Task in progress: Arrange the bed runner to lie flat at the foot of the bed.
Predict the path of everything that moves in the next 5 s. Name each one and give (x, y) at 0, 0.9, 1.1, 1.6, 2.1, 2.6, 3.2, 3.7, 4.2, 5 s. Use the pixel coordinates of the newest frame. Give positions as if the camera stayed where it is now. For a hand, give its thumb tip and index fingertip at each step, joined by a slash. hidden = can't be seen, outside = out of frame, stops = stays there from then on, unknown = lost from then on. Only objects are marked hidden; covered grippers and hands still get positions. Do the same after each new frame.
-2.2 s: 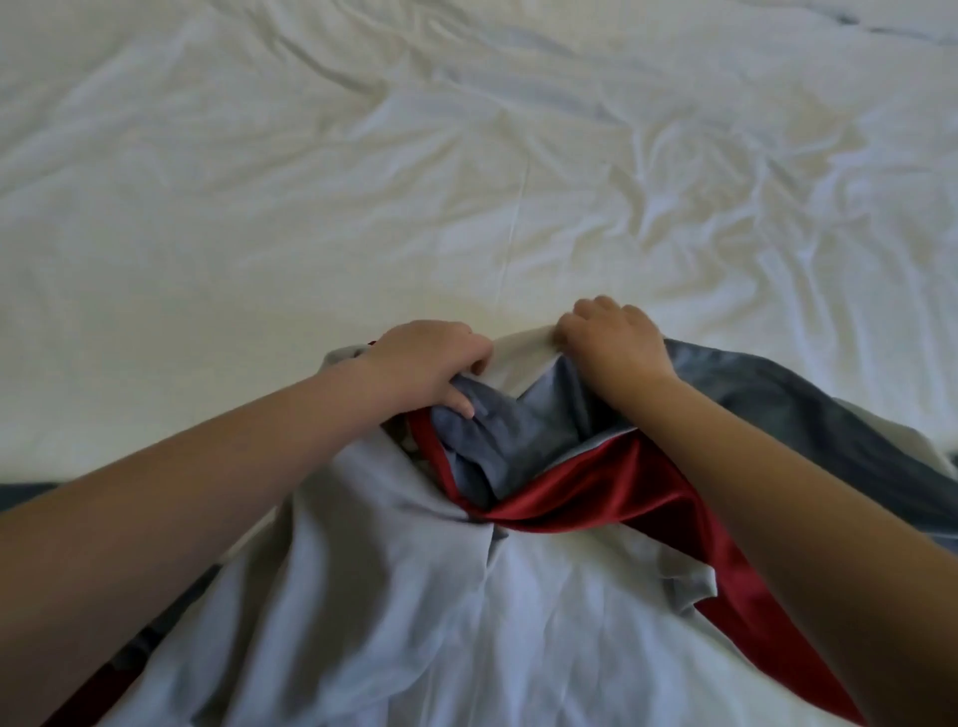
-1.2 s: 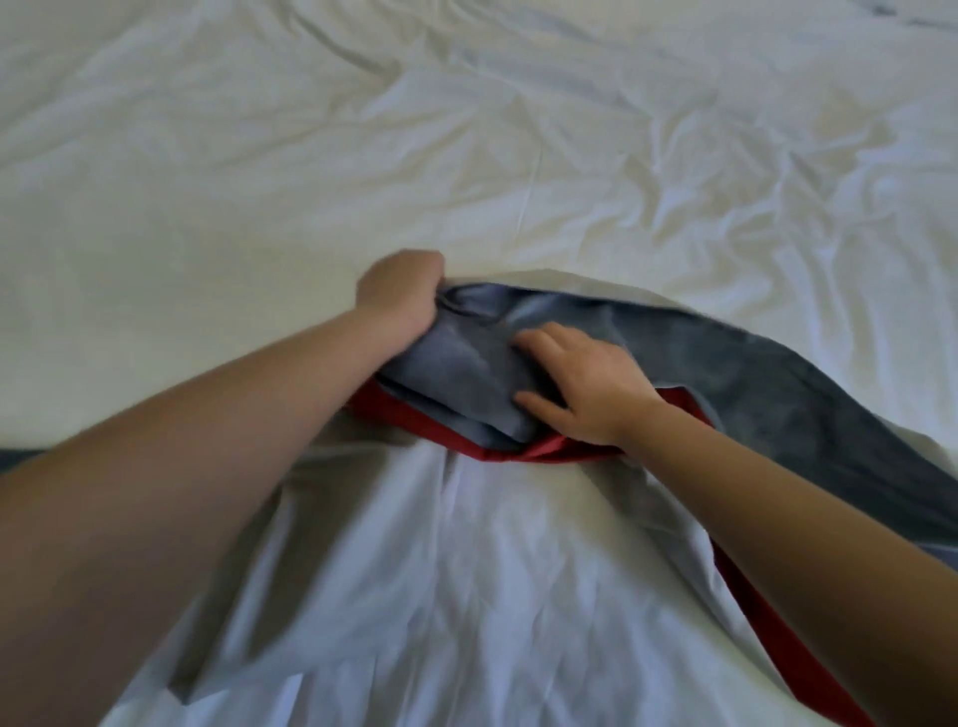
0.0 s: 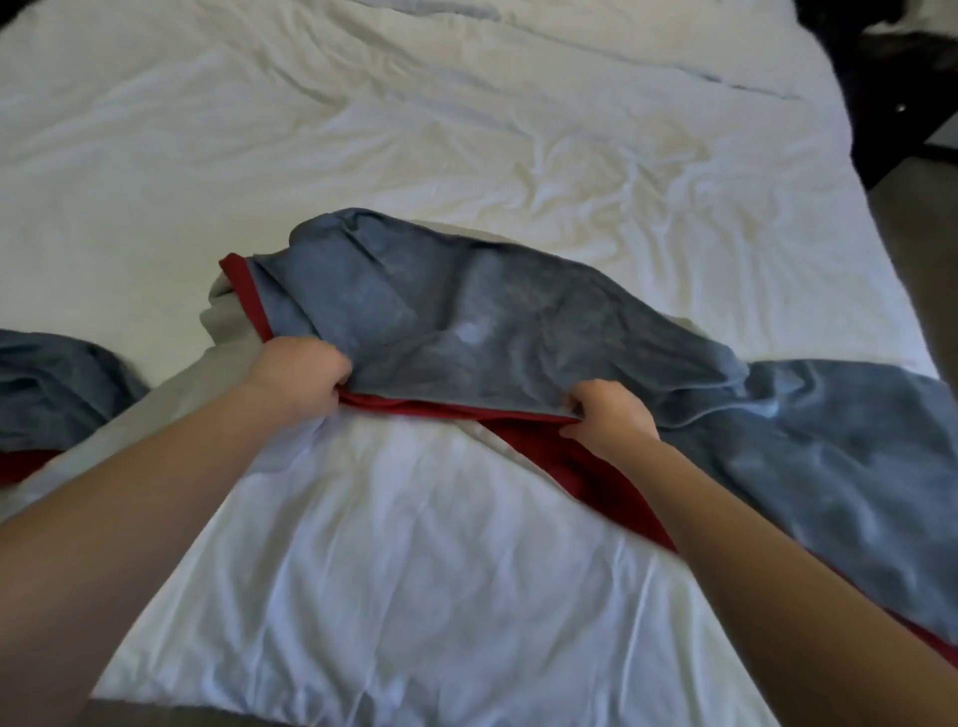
blue-gray bed runner with red border: (434, 322) (456, 454) (476, 456) (507, 478) (531, 488) (504, 440) (569, 417) (483, 372) (327, 351) (300, 349)
left hand: (330, 382)/(333, 384) (372, 579)/(373, 557) (420, 607)/(423, 580) (559, 671)/(539, 652) (559, 377)/(574, 358) (571, 330)/(558, 331) (551, 259)/(549, 269) (465, 248)/(451, 232) (273, 234)/(278, 220) (170, 363)/(176, 359)
right hand: (565, 430)/(569, 409) (569, 614)/(548, 594) (632, 611)/(615, 591) (729, 676)/(713, 661) (720, 402)/(696, 382) (732, 398)/(708, 394) (770, 329)/(751, 322) (588, 261)/(573, 235) (349, 251)/(339, 227) (296, 271)/(289, 271)

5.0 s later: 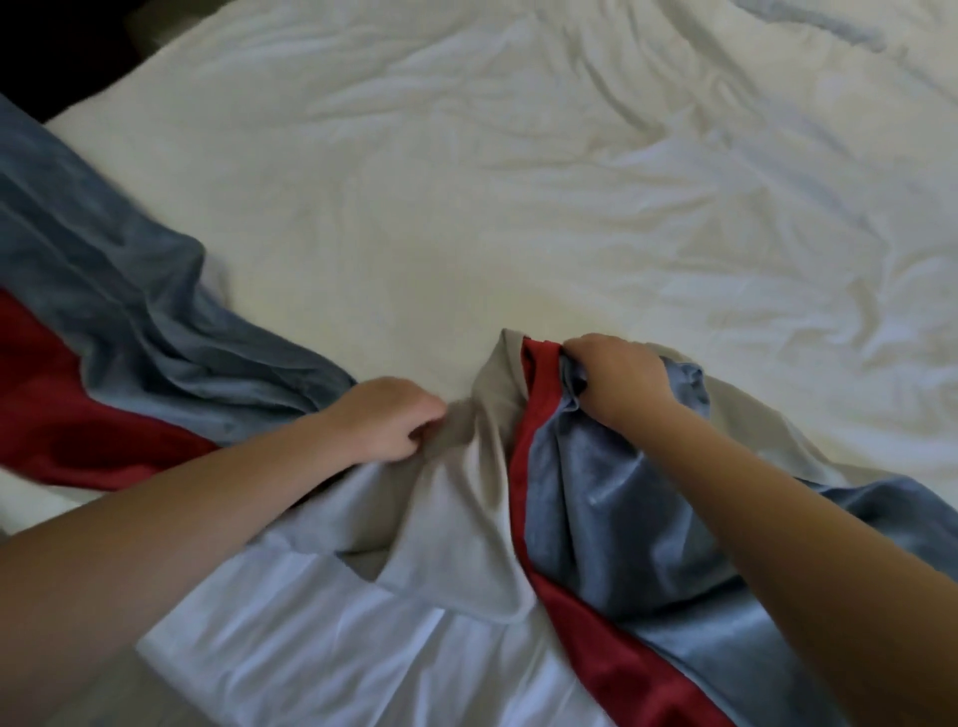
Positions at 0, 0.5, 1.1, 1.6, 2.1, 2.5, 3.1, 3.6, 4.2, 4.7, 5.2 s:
blue-gray bed runner with red border: (561, 480) (555, 466) (561, 494) (496, 376) (503, 365) (530, 388) (581, 368) (601, 359) (532, 354) (464, 375) (435, 431)
left hand: (417, 434)/(425, 432) (348, 394)/(355, 392) (487, 434)/(506, 401) (380, 249)/(388, 231) (448, 260)/(473, 251) (498, 306)/(497, 304) (552, 239)/(551, 249) (590, 219)/(583, 177) (439, 266)/(421, 237) (399, 495)/(412, 494) (348, 396)/(371, 393)
right hand: (578, 374)/(575, 376) (589, 440)/(584, 437) (568, 437)/(556, 408) (522, 233)/(503, 218) (593, 347)/(586, 346) (624, 382)/(613, 371) (716, 331)/(720, 329) (706, 274)/(714, 244) (450, 280)/(472, 263) (488, 449)/(486, 446) (478, 391)/(480, 394)

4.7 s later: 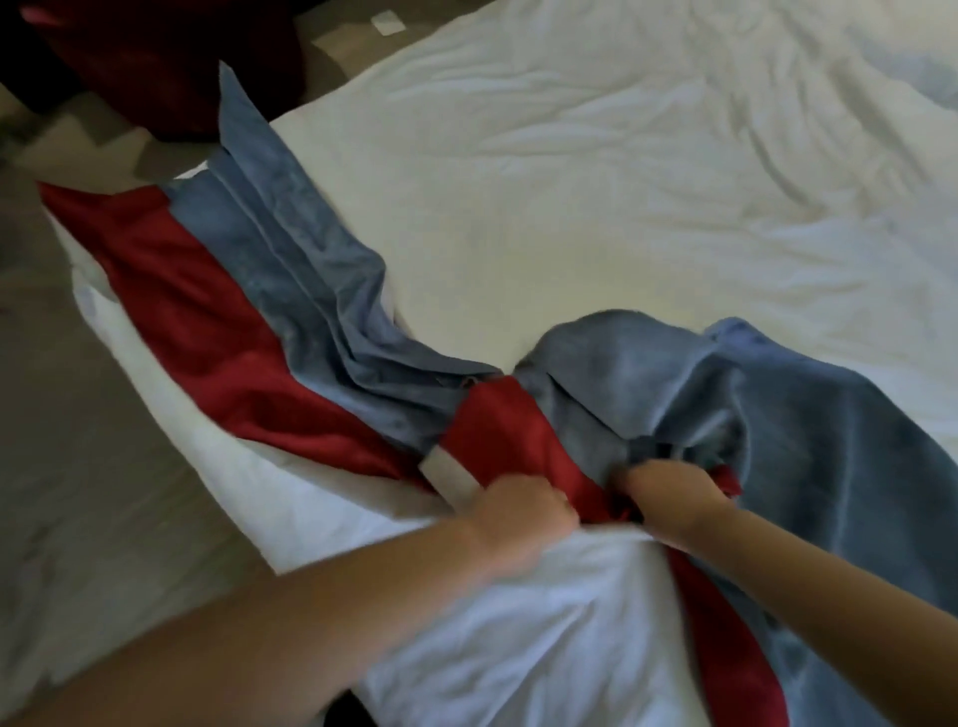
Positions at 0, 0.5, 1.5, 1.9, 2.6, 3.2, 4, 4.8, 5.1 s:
blue-gray bed runner with red border: (614, 420) (617, 477) (576, 334) (556, 338) (528, 312) (363, 261) (350, 257) (347, 235) (394, 259)
left hand: (547, 519)/(554, 520) (545, 429)/(561, 429) (416, 189)/(423, 180) (458, 219)/(468, 200) (433, 196)/(443, 182) (172, 223)/(168, 200) (167, 160)/(176, 164) (109, 158)/(117, 157) (179, 184)/(183, 182)
right hand: (624, 492)/(616, 487) (664, 449)/(658, 450) (625, 233)/(624, 234) (514, 234)/(541, 197) (536, 210)/(536, 192) (298, 179)/(315, 183) (294, 115)/(306, 110) (339, 61)/(354, 68) (352, 131)/(386, 138)

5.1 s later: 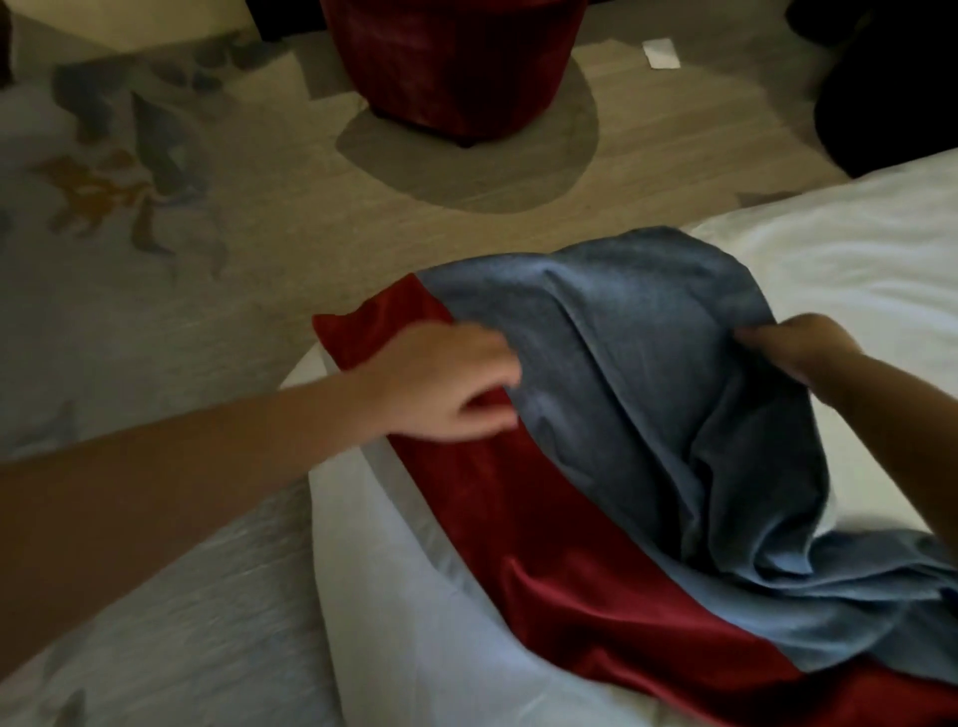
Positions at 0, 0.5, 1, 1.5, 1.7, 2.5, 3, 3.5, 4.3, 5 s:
blue-gray bed runner with red border: (718, 547) (723, 557) (742, 564) (790, 593) (790, 579) outside outside (821, 678) (923, 717) outside
left hand: (518, 409)/(508, 382) (482, 500)/(487, 465) (429, 515)/(455, 511) (447, 569)/(465, 562) (424, 573)/(440, 575) outside (681, 612)/(693, 593) (791, 428)/(859, 417) (931, 480)/outside outside
right hand: (732, 334)/(765, 350) (743, 340)/(764, 362) (756, 358)/(752, 366) (749, 415)/(767, 432) (812, 387)/(823, 396) outside (803, 572)/(788, 529) (940, 574)/(920, 564) outside outside

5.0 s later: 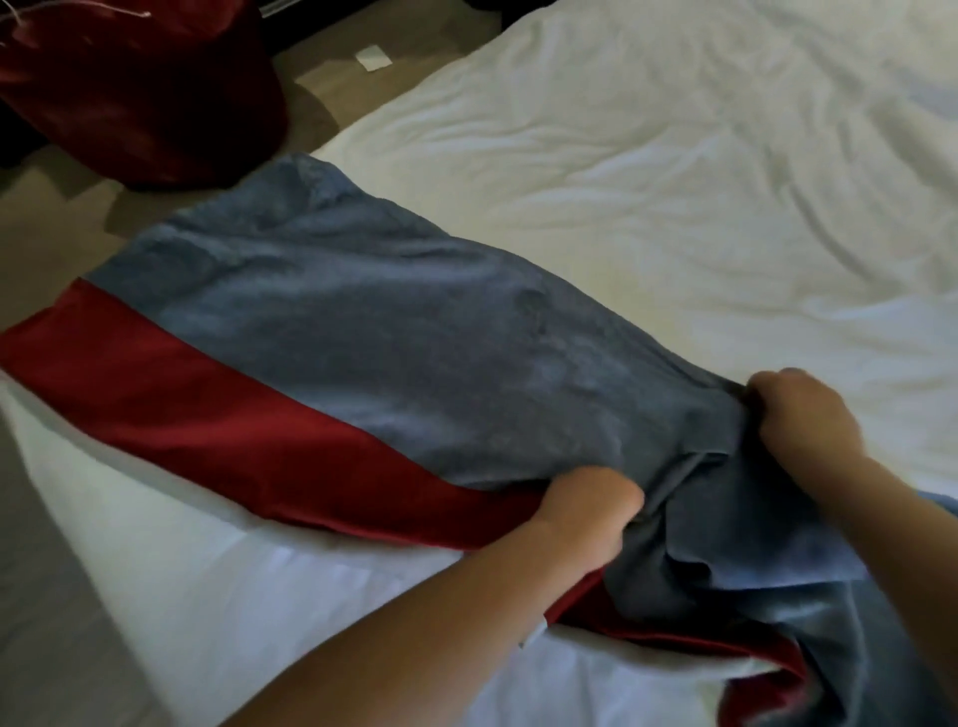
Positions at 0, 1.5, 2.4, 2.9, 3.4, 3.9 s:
blue-gray bed runner with red border: (629, 435) (701, 697) outside outside outside outside
left hand: (608, 504)/(611, 506) (356, 704)/(373, 691) outside outside outside outside
right hand: (773, 411)/(757, 406) outside outside outside outside outside

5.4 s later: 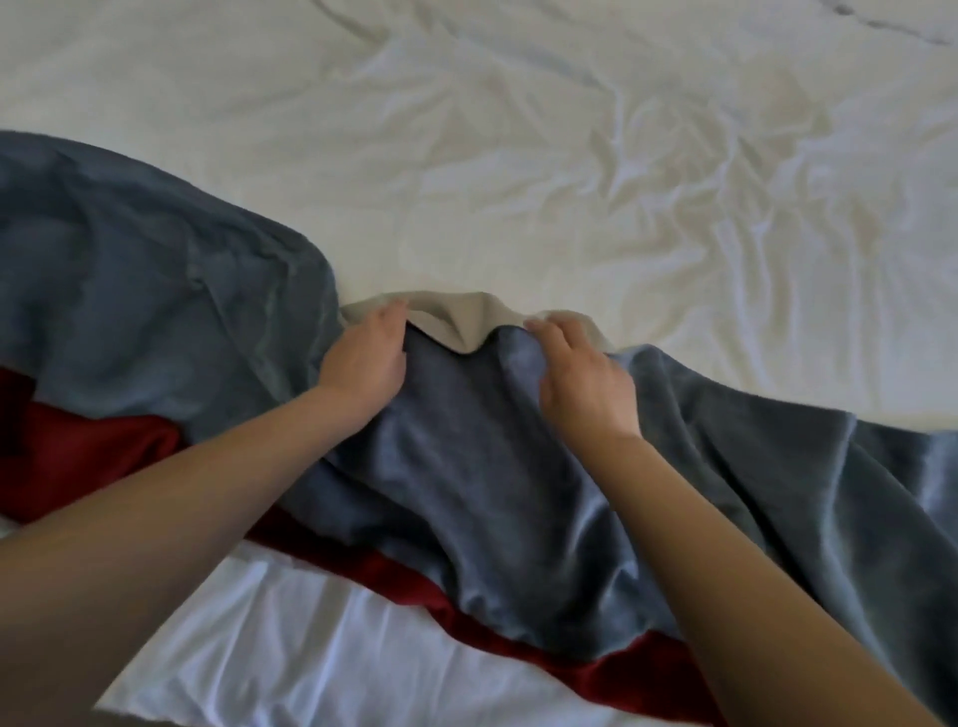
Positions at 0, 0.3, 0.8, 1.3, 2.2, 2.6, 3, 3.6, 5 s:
blue-gray bed runner with red border: (479, 465) (468, 437) (492, 395) (545, 415) (681, 456) (733, 485) (782, 531) (876, 524) (913, 541)
left hand: (399, 344)/(403, 301) (418, 309)/(421, 317) (505, 248)/(509, 252) (619, 280)/(634, 274) (739, 320)/(737, 328) (890, 337)/(882, 330) (945, 429)/(939, 427) outside outside
right hand: (549, 367)/(531, 325) (585, 313)/(576, 315) (674, 287)/(667, 298) (734, 344)/(712, 325) (825, 377)/(817, 381) (929, 378)/(901, 376) outside outside outside

